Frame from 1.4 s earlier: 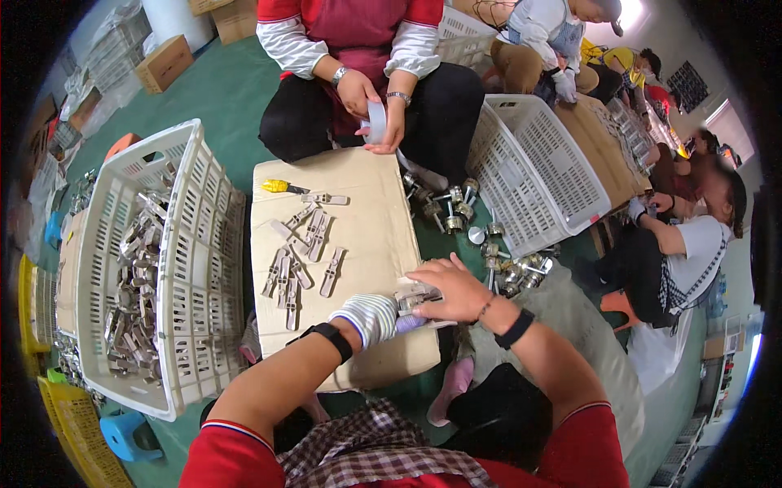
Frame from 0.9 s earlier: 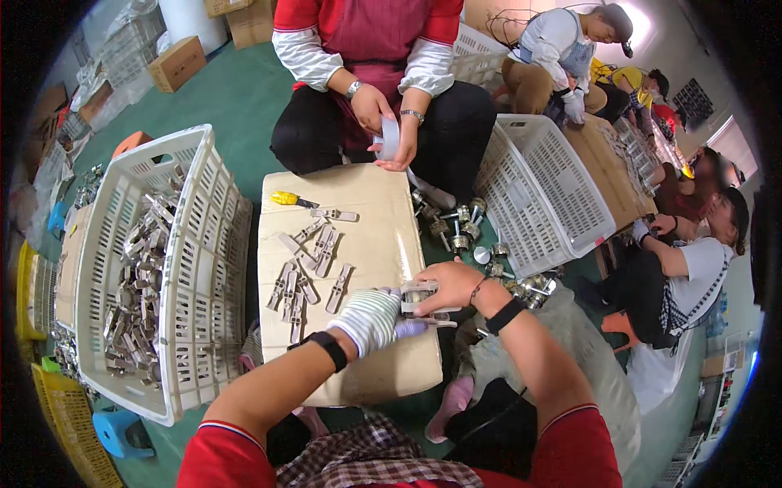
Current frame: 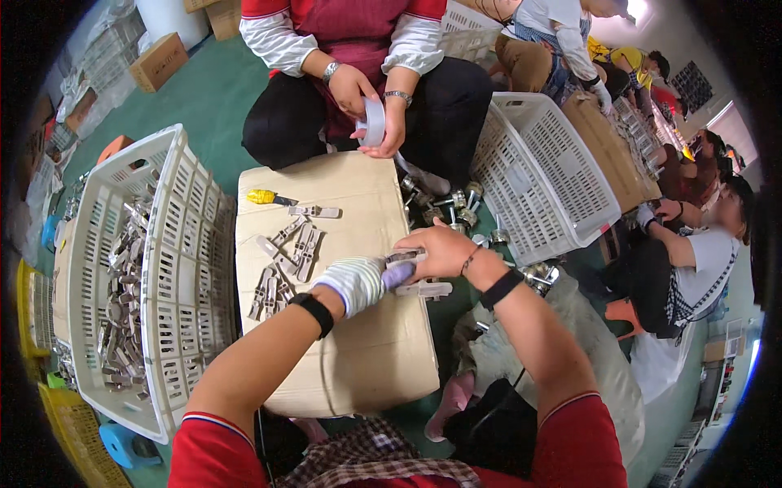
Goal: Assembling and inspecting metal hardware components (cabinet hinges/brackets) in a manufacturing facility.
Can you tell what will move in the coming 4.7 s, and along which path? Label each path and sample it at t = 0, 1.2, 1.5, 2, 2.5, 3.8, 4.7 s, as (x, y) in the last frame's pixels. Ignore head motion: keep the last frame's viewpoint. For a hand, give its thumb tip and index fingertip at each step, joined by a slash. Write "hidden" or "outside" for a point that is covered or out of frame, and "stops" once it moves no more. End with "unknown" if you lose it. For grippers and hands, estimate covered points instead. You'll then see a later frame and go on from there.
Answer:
bundle of metal hinges: (409, 266) (409, 225) (406, 214) (401, 207) (390, 201) (422, 366) (421, 337)
left hand: (410, 283)/(401, 273) (404, 240)/(388, 232) (404, 221)/(393, 214) (403, 228)/(385, 211) (401, 217)/(380, 205) (425, 393)/(407, 376) (422, 358)/(397, 344)
right hand: (411, 284)/(400, 252) (399, 229)/(396, 215) (407, 225)/(402, 196) (405, 215)/(393, 187) (403, 225)/(384, 182) (429, 389)/(427, 349) (420, 351)/(415, 318)

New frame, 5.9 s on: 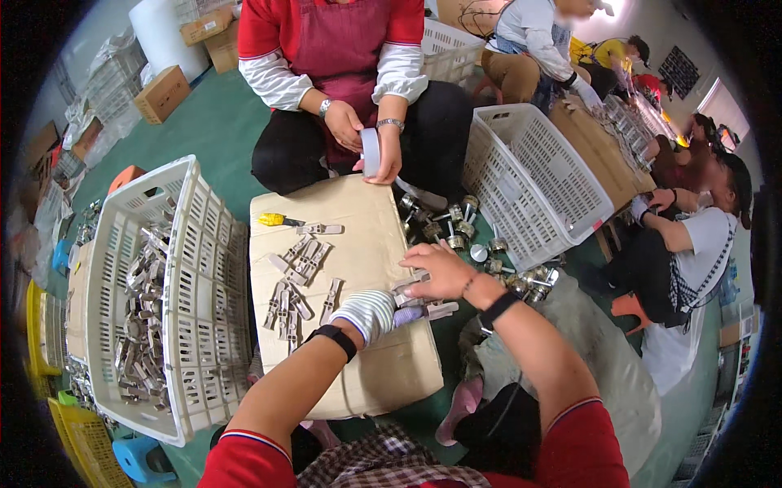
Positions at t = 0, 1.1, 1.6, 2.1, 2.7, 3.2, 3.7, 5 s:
bundle of metal hinges: (415, 298) (401, 265) (404, 240) (396, 223) (380, 209) (381, 211) (380, 211) (373, 352)
left hand: (413, 314)/(395, 306) (401, 262)/(387, 274) (402, 248)/(383, 251) (393, 233)/(373, 231) (388, 218)/(372, 213) (391, 219)/(373, 217) (389, 221)/(374, 218) (308, 356)/(404, 374)
right hand: (409, 300)/(406, 269) (409, 278)/(397, 246) (399, 238)/(391, 215) (398, 236)/(391, 207) (387, 228)/(378, 189) (392, 229)/(379, 191) (391, 230)/(379, 193) (416, 403)/(422, 321)

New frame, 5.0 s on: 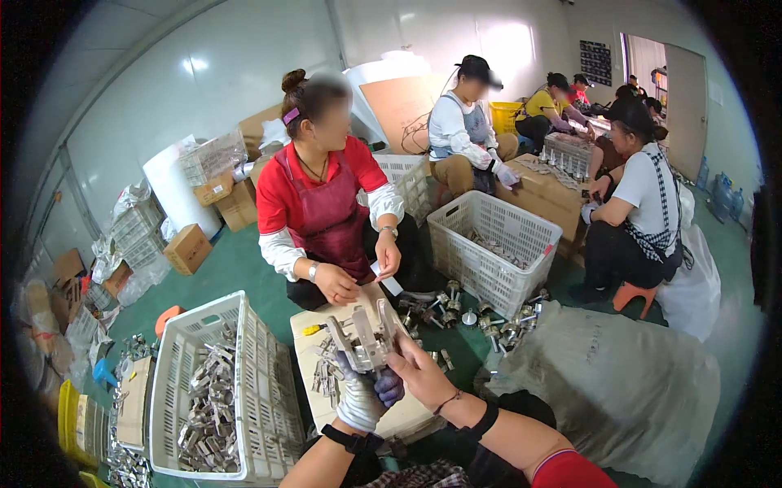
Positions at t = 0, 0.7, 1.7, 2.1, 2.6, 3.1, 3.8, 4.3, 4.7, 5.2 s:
bundle of metal hinges: (365, 342) (390, 328) (397, 340) (393, 335) (410, 330) (403, 330) (409, 338) (383, 341) (208, 381) hidden
left hand: (334, 350)/(389, 358) (360, 340)/(405, 337) (364, 349)/(414, 357) (370, 346)/(412, 359) (413, 361)/(415, 363) (410, 357)/(420, 365) (415, 369)/(413, 363) (387, 362)/(394, 363) (229, 367)/(242, 369) (301, 319)/(320, 324)
right hand: (389, 357)/(391, 328) (399, 344)/(409, 320) (399, 354)/(416, 338) (413, 336)/(408, 346) (407, 349)/(406, 340) (424, 335)/(400, 340) (418, 338)/(408, 343) (402, 354)/(391, 357) (397, 350)/(390, 351) (414, 351)/(403, 351)

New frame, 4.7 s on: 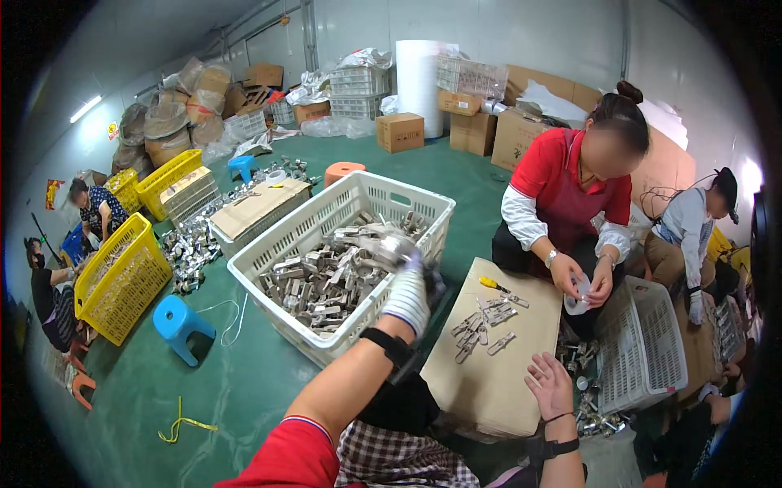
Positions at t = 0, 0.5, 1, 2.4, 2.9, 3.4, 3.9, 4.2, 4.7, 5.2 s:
pile of loose metal hinges: (479, 323) (479, 323) (479, 323) (479, 323) (479, 323) (479, 323) (479, 323) (479, 323) (477, 334) (480, 363)
left hand: (423, 252)/(431, 264) (516, 269)/(522, 286) (562, 294)/(564, 320) (543, 406)/(537, 417) (526, 438)/(523, 441) (522, 438)/(520, 442) (521, 438)/(521, 440) (523, 445)/(524, 444) stops
right hand: (557, 360)/(546, 355) (568, 373)/(559, 365) (580, 386)/(571, 379) (612, 382)/(605, 373) (614, 395)/(607, 386) (612, 398)/(605, 389) (581, 401)/(576, 392) (505, 394)/(516, 363) (463, 327)/(475, 302) (474, 358)/(478, 331)

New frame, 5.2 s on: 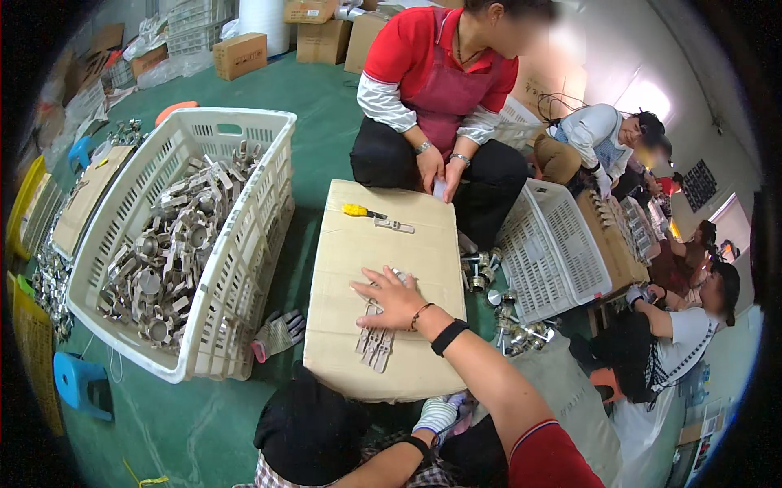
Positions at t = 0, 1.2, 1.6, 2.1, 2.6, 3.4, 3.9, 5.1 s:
metal hinge: (395, 226) (428, 269) (421, 285) (500, 334) (479, 348) (460, 362) (458, 363) (467, 364)
right hand: (371, 318)/(366, 281) (437, 273)/(438, 270) (439, 289)/(440, 287) (514, 334)/(512, 329) (489, 345)/(487, 343) (470, 357)/(470, 356) (468, 358)/(468, 357) (477, 349)/(478, 342)

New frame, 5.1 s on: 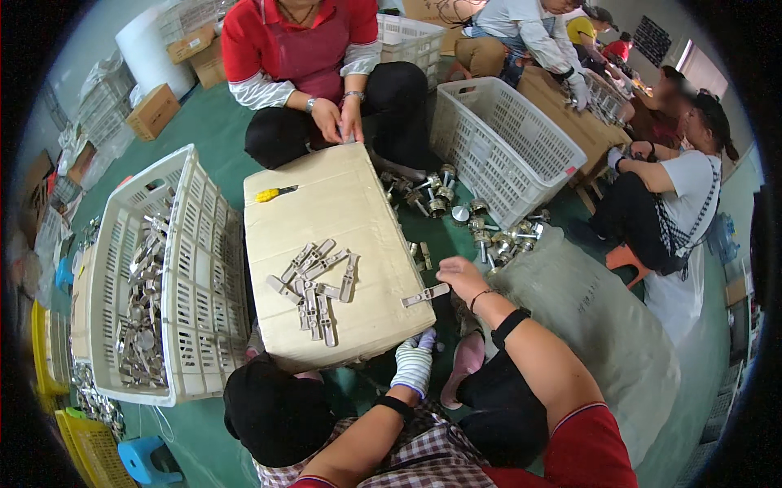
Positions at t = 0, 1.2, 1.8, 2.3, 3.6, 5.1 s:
metal hinge: (349, 277) (411, 271) (414, 278) stops
metal hinge: (328, 290) (328, 290) (328, 290) (328, 290) (328, 290) (409, 256)
right hand: (434, 275)/(435, 267) (424, 265)/(424, 258) (427, 271)/(426, 267) (427, 272)/(426, 268) (351, 291)/(352, 281) (425, 246)/(421, 245)

